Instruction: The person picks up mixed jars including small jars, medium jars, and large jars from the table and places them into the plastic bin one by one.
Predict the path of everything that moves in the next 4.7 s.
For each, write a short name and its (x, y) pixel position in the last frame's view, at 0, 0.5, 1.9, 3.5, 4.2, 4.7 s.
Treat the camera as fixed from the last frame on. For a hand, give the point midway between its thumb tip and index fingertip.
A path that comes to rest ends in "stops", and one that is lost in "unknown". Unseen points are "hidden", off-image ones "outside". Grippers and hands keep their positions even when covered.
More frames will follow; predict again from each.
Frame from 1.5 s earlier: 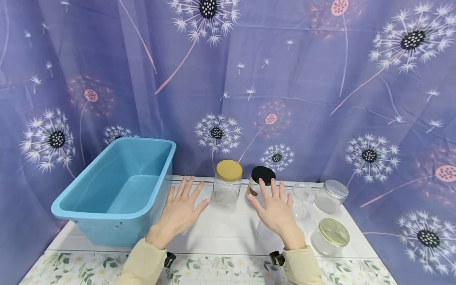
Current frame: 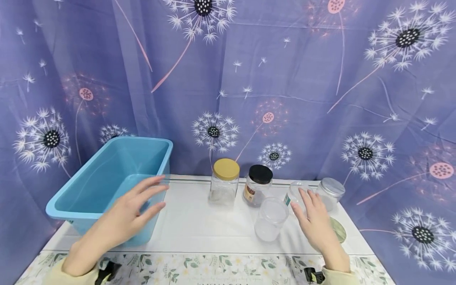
glass jar with gold metal lid: (336, 234) (336, 234) (336, 234) (328, 236) (325, 204) (284, 174)
left hand: (169, 195) (122, 191) (64, 182) unknown
right hand: (299, 196) (320, 203) (341, 224) (333, 234) (329, 203) (285, 173)

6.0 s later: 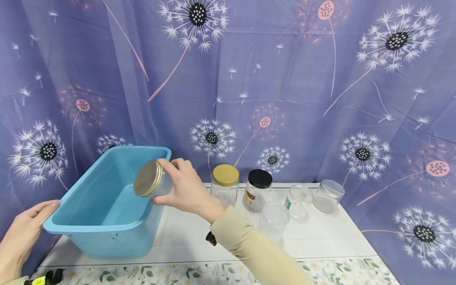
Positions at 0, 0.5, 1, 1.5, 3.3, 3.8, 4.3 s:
glass jar with gold metal lid: (154, 180) (115, 185) (99, 198) (105, 205) (110, 220) stops
right hand: (156, 181) (117, 185) (100, 199) (107, 207) (159, 164) (230, 175) (273, 194)

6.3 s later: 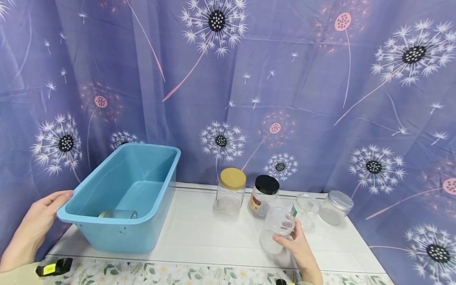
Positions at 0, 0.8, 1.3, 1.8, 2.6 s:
frosted plastic jar with clear lid: (276, 231) (256, 219) (234, 215) (205, 207) (151, 176)
right hand: (283, 225) (260, 213) (237, 211) (205, 204) (151, 176)

